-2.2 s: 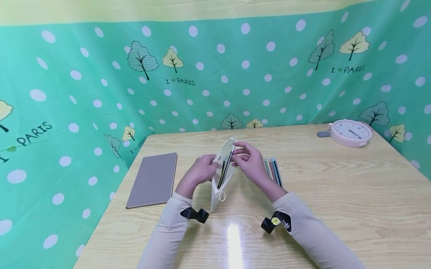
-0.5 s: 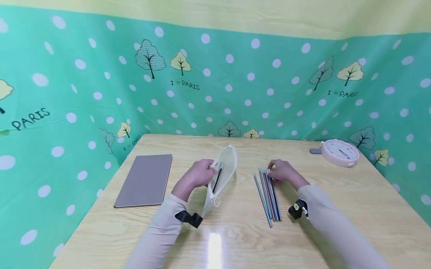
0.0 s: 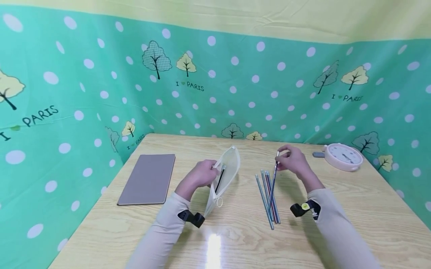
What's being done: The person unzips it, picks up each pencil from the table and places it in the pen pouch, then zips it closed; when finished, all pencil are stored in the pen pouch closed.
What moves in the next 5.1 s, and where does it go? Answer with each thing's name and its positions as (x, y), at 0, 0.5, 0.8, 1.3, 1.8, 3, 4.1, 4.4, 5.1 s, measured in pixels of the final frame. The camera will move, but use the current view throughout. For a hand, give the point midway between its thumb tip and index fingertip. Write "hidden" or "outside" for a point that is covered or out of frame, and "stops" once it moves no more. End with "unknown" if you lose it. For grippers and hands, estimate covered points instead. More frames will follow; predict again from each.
dark blue pencil: (274, 182) (255, 160) (252, 160) (247, 160) (238, 166) (232, 171) (228, 177) hidden hidden
right hand: (275, 155) (268, 138) (264, 140) (260, 140) (247, 145) (233, 156) (237, 157) (263, 158) (267, 174)

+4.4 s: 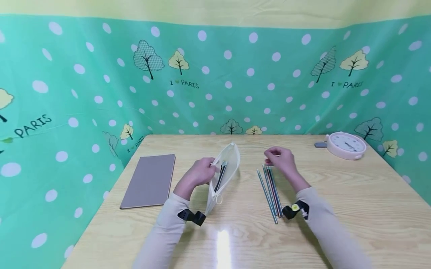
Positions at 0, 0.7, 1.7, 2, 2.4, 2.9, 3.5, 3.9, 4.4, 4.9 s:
light blue pencil: (275, 192) (275, 192) (278, 190) (272, 180) (265, 169) (261, 170) (261, 171) (259, 171) (257, 172) (257, 162)
right hand: (263, 153) (269, 169) (269, 164) (273, 151) (270, 140) (265, 140) (263, 142) (261, 142) (260, 143) (267, 137)

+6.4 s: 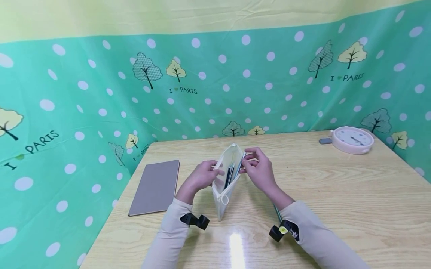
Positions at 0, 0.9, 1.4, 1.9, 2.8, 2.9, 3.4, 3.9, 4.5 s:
light blue pencil: (236, 171) (230, 177) hidden hidden hidden hidden hidden hidden hidden
pink pencil: (275, 193) (275, 193) (275, 193) (275, 193) (275, 193) (275, 193) (277, 184) (260, 165) (245, 160)
right hand: (241, 157) (248, 149) (261, 156) (269, 168) (265, 172) (265, 172) (273, 159) (266, 137) (259, 131)

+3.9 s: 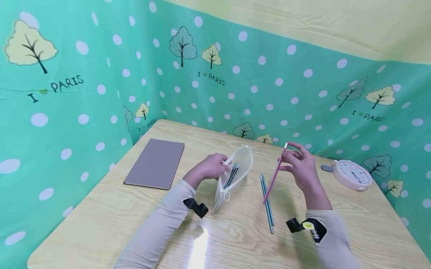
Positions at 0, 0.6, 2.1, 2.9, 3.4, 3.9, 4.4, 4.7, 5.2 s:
pink pencil: (275, 173) (265, 164) (252, 163) (248, 164) (241, 168) (242, 168) (240, 168) (238, 174) (238, 173)
right hand: (283, 148) (280, 141) (269, 144) (258, 148) (245, 154) (245, 155) (244, 155) (243, 156) (250, 155)

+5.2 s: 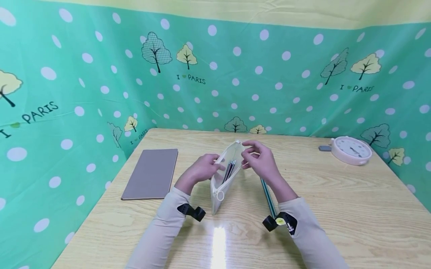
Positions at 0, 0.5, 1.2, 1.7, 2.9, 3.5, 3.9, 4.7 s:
teal pencil: (269, 197) (269, 197) (269, 197) (271, 191) (285, 150) (278, 147) (274, 147) (262, 152)
right hand: (240, 150) (250, 149) (259, 162) (259, 167) (292, 130) (290, 130) (284, 131) (274, 134)

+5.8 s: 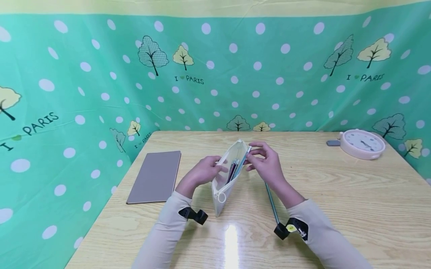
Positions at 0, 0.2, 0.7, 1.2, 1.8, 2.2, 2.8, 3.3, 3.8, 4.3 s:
teal pencil: (271, 200) (271, 200) (271, 200) (271, 200) (271, 200) (270, 197) (271, 187) (262, 168) (258, 155) (250, 160)
right hand: (246, 151) (244, 152) (252, 148) (261, 151) (261, 171) (262, 176) (263, 162) (266, 143) (273, 134) (261, 142)

